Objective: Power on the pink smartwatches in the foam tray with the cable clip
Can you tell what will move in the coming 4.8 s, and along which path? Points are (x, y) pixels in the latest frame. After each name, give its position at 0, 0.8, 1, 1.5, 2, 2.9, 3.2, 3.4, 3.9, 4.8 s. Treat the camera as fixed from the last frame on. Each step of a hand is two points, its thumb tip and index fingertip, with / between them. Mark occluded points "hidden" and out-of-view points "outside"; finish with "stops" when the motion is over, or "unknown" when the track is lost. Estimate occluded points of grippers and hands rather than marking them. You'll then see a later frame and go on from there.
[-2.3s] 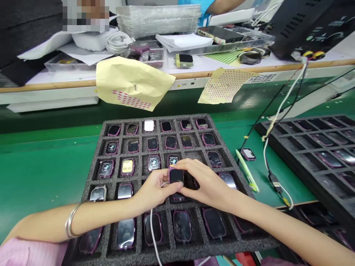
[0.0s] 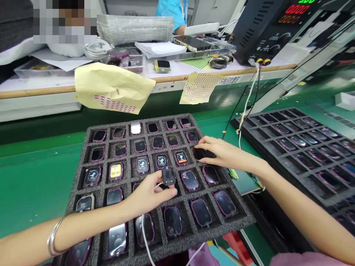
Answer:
black charging clip with white cable: (168, 177) (167, 178) (166, 178) (169, 180) (170, 181) (173, 181) (178, 189) (176, 189) (169, 191) (171, 194)
pink smartwatch: (199, 153) (171, 174) (170, 174) (170, 177) (170, 180) (198, 153) stops
pink smartwatch: (211, 174) (211, 174) (211, 174) (211, 174) (211, 174) (212, 175) (212, 176) (194, 196) (171, 189) (174, 192)
left hand: (178, 190)/(178, 184) (182, 183)/(180, 177) (179, 178)/(178, 179) (177, 180)/(175, 187) (177, 182)/(175, 189) (186, 197)/(181, 192) (188, 215)/(186, 199) (188, 214)/(185, 195) (181, 194)/(177, 194) (183, 199)/(182, 198)
right hand: (199, 158)/(195, 150) (173, 183)/(166, 167) (173, 182)/(165, 169) unknown

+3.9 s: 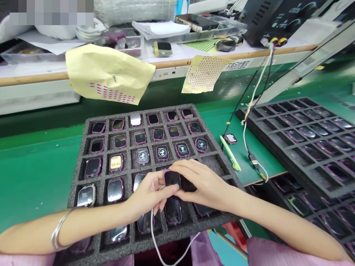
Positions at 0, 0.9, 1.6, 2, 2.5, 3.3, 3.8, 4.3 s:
black charging clip with white cable: (170, 182) (173, 185) (176, 181) (169, 181) (164, 185) (165, 188) (165, 181) (151, 182)
pink smartwatch: (172, 180) (175, 183) (214, 169) (212, 165) stops
pink smartwatch: (191, 172) (191, 172) (191, 172) (192, 173) (167, 183) (168, 186) (188, 175) (189, 172)
left hand: (182, 184)/(179, 185) (184, 189)/(183, 189) (189, 202)/(184, 194) (179, 206)/(177, 192) (176, 191)/(176, 189) (175, 191)/(176, 194) (175, 209)/(172, 194) (157, 199)/(158, 190)
right hand: (177, 188)/(170, 173) (176, 193)/(172, 174) (205, 177)/(197, 164) (193, 182)/(187, 168) (171, 191)/(162, 176) (169, 198)/(160, 173) (188, 185)/(180, 165) (168, 185)/(167, 173)

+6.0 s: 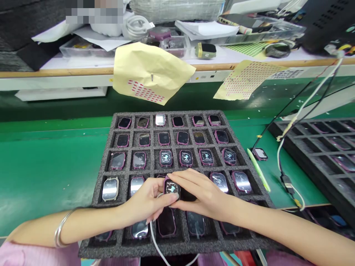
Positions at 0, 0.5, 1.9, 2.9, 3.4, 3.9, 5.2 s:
black charging clip with white cable: (170, 192) (171, 191) (150, 196) (149, 194) (150, 194) (135, 188) (111, 199)
pink smartwatch: (172, 189) (172, 187) hidden (192, 181) stops
pink smartwatch: hidden hidden (155, 192) (153, 190) (154, 190) (166, 184) (168, 180)
pink smartwatch: (137, 185) (137, 185) (137, 185) (137, 185) (137, 185) hidden (118, 193)
left hand: (181, 193)/(174, 197) (181, 193)/(175, 197) (159, 206)/(159, 194) (159, 198)/(158, 197) (158, 198)/(158, 196) (141, 212)/(142, 196) (117, 199)/(122, 196)
right hand: (174, 204)/(167, 176) (173, 203)/(168, 177) (160, 197)/(151, 182) (156, 199)/(147, 181) (153, 201)/(147, 181) (166, 194)/(159, 177) (114, 203)/(102, 189)

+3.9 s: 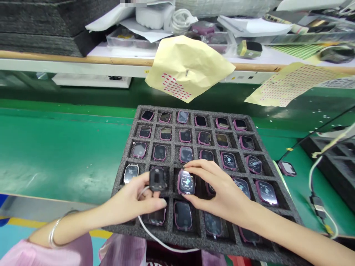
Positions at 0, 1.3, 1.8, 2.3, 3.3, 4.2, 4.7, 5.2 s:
black charging clip with white cable: (159, 179) (135, 185) (137, 186) (136, 190) (134, 191) (110, 194) hidden hidden
pink smartwatch: hidden (140, 181) (142, 183) (140, 186) (141, 183) hidden hidden (159, 172)
white smartwatch: (131, 174) (131, 174) (131, 174) (131, 174) (131, 174) (128, 169) (118, 200) (117, 206)
left hand: (166, 202)/(164, 189) (142, 186)/(145, 184) (142, 189)/(144, 189) (141, 193)/(147, 186) (140, 193)/(142, 189) (116, 208)/(124, 197) (125, 210)/(129, 205) (141, 215)/(142, 206)
right hand: (188, 191)/(184, 173) (139, 189)/(130, 174) (138, 197)/(132, 176) (135, 197)/(128, 178) (135, 198)/(128, 177) (129, 177)/(131, 166) (118, 213)/(114, 193) (121, 216)/(118, 196)

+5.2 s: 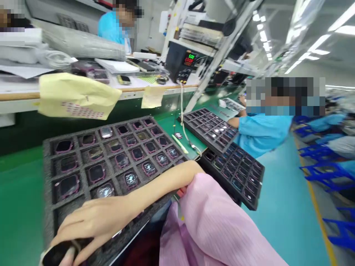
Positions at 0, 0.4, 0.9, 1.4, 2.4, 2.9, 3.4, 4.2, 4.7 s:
black charging clip with white cable: hidden hidden hidden hidden hidden hidden (43, 248) (33, 251) (39, 252)
white smartwatch: (58, 253) (58, 241) (53, 242) (51, 242) (46, 247) (50, 243) (41, 219) (55, 236) (58, 235)
left hand: (93, 232)/(94, 226) (69, 234)/(71, 241) (64, 237)/(67, 249) (36, 245)/(63, 257) (21, 247)/(49, 265) (61, 241)/(67, 239) (65, 249)/(68, 238) (53, 244)/(62, 238) (66, 251)/(66, 230)
right hand: (69, 254)/(56, 243) (63, 249)/(48, 240) (60, 248)/(40, 246) (60, 249)/(40, 243) (55, 255)/(31, 246) (56, 252)/(39, 243) (42, 227)/(41, 226) (57, 251)/(43, 229) (61, 248)/(46, 234)

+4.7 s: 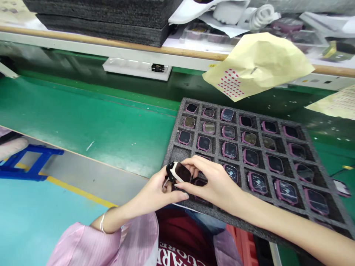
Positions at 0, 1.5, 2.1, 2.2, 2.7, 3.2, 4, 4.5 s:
black charging clip with white cable: (171, 172) (171, 177) (171, 179) (168, 176) (152, 184) (169, 186) (174, 193) (174, 194)
white smartwatch: (181, 173) (172, 175) (174, 177) (176, 174) (181, 158) stops
pink smartwatch: hidden hidden hidden hidden (172, 180) (187, 190) (177, 191) (176, 192)
left hand: (187, 189)/(183, 174) (181, 179)/(179, 182) (181, 182)/(178, 181) (180, 187)/(178, 181) (154, 186)/(164, 186) (176, 212)/(179, 197) (183, 195)/(183, 195) (182, 194)/(181, 195)
right hand: (178, 182)/(179, 166) (174, 188)/(172, 169) (176, 184)/(171, 170) (178, 178)/(175, 163) (172, 186)/(177, 178) (187, 199)/(183, 180) (177, 202)/(174, 184) (176, 203)/(173, 184)

